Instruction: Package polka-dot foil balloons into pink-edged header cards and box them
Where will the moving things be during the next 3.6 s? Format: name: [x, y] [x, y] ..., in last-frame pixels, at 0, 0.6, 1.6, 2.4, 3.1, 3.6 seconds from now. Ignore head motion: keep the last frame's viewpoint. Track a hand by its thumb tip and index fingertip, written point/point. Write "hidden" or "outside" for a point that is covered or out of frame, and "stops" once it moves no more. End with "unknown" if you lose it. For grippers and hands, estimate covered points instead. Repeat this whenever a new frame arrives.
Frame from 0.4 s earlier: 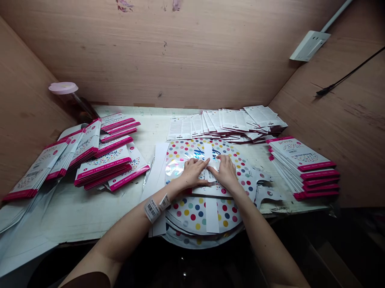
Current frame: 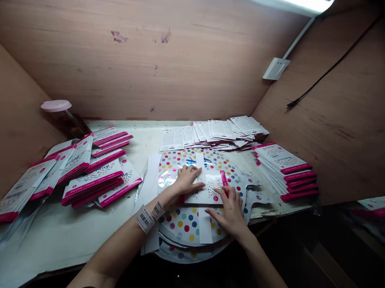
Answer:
stack of pink-edged balloon packets: [205, 189] [233, 175] [277, 154] stops
stack of pink-edged balloon packets: hidden hidden hidden [205, 131] [203, 126] [216, 189]
white barcode sticker: [200, 187] [226, 171] hidden hidden hidden hidden
left hand: [205, 188]/[202, 170] [214, 166]/[206, 164] [188, 198]/[190, 188] [172, 135]/[169, 136] [184, 140]/[181, 137] [191, 190]/[188, 169]
right hand: [209, 205]/[215, 189] [250, 178]/[249, 174] [260, 157]/[268, 149] [206, 145]/[214, 130] [218, 129]/[211, 123] [235, 197]/[233, 186]

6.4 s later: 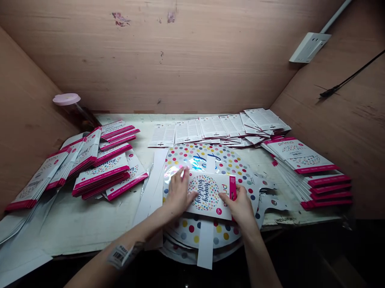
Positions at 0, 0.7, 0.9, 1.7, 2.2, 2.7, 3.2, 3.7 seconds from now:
white paper strip: [207, 224] [209, 196] [208, 195] [211, 199] stops
white barcode sticker: hidden hidden hidden hidden hidden [153, 230] [209, 195] [210, 189]
left hand: [200, 192]/[194, 172] [207, 219]/[208, 194] [207, 218]/[208, 195] [204, 207]/[209, 194] [205, 207]/[210, 184] [207, 197]/[209, 178] stops
right hand: [221, 191]/[228, 182] [212, 161]/[212, 162] [213, 184]/[208, 186] [218, 196]/[216, 199] [210, 186]/[213, 189] [163, 222]/[158, 210] [212, 192]/[214, 196] [212, 184]/[214, 186]

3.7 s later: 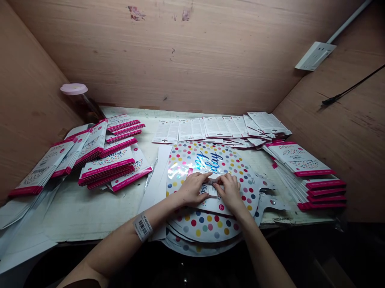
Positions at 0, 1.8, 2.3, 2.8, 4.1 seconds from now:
stack of pink-edged balloon packets: [212, 192] [98, 135] stops
white barcode sticker: [212, 186] [93, 133] stops
left hand: [209, 195]/[213, 173] [89, 132]/[82, 127] unknown
right hand: [214, 182]/[216, 184] [169, 145]/[169, 139] [186, 141]/[181, 131] [182, 145]/[181, 137] [210, 187]/[209, 194]

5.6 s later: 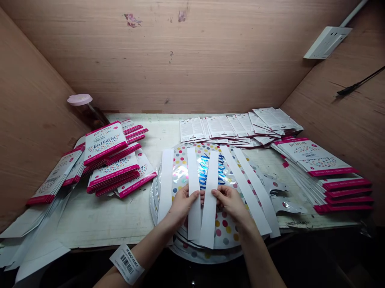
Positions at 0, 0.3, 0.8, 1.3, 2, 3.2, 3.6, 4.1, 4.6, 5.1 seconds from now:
stack of pink-edged balloon packets: hidden hidden [194, 128] [192, 128] [226, 127] [215, 219] [219, 221] [199, 187] [197, 187] [196, 186]
white paper strip: [194, 193] [197, 195] [194, 194] [184, 189] [184, 189] [184, 189] [184, 189] [184, 189] [194, 191] [183, 187]
white paper strip: [210, 198] [233, 189] [223, 192] stops
left hand: [203, 189]/[201, 189] [205, 193]/[201, 192] [197, 210]/[200, 190] [183, 211]/[188, 196] [178, 190]/[159, 166] [195, 206]/[192, 200] [196, 211]/[192, 194] [190, 198]/[181, 176] [193, 207]/[197, 194] [193, 205]/[197, 194]
right hand: [212, 188]/[215, 195] [227, 183]/[231, 185] [201, 188]/[206, 192] [198, 144]/[187, 132] [237, 137]/[238, 138] [215, 148]/[207, 144] [252, 241]/[249, 212] [212, 178]/[216, 171] [197, 153]/[197, 151] [197, 167]/[197, 170]

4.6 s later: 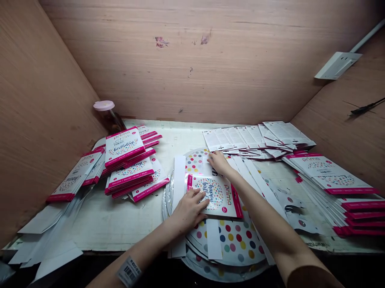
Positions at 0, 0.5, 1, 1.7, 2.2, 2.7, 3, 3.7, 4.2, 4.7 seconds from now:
white barcode sticker: hidden hidden hidden hidden hidden hidden hidden hidden [146, 247] [211, 202]
left hand: [206, 217]/[211, 204] [207, 215]/[211, 204] [209, 215]/[212, 197] [210, 218]/[213, 200] [206, 210]/[213, 185] [209, 219]/[212, 193] [210, 219]/[215, 186] [213, 202]/[215, 183] [212, 203]/[214, 181] [208, 200]/[214, 179]
right hand: [210, 162]/[209, 160] [212, 176]/[211, 179] [215, 215]/[210, 210] [225, 236]/[223, 241] [213, 192]/[214, 195] [213, 191]/[215, 194] [213, 191]/[214, 194] [214, 188]/[217, 189] [151, 246]/[151, 247] [213, 192]/[216, 194]

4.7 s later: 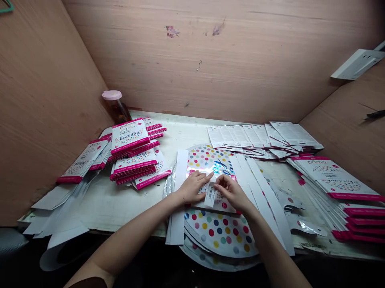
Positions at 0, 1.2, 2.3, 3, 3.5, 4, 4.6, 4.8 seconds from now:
stack of pink-edged balloon packets: [214, 192] [212, 190] [339, 176] [338, 173] stops
stack of pink-edged balloon packets: [224, 136] [224, 136] [224, 136] [226, 135] [230, 127] [252, 180] [236, 213] [234, 212]
right hand: [214, 186]/[216, 188] [215, 205]/[224, 193] [331, 180]/[344, 173] [238, 153]/[231, 139] [244, 134]/[235, 128] [259, 197]/[257, 200] [270, 232]/[285, 219] [294, 240]/[287, 225]

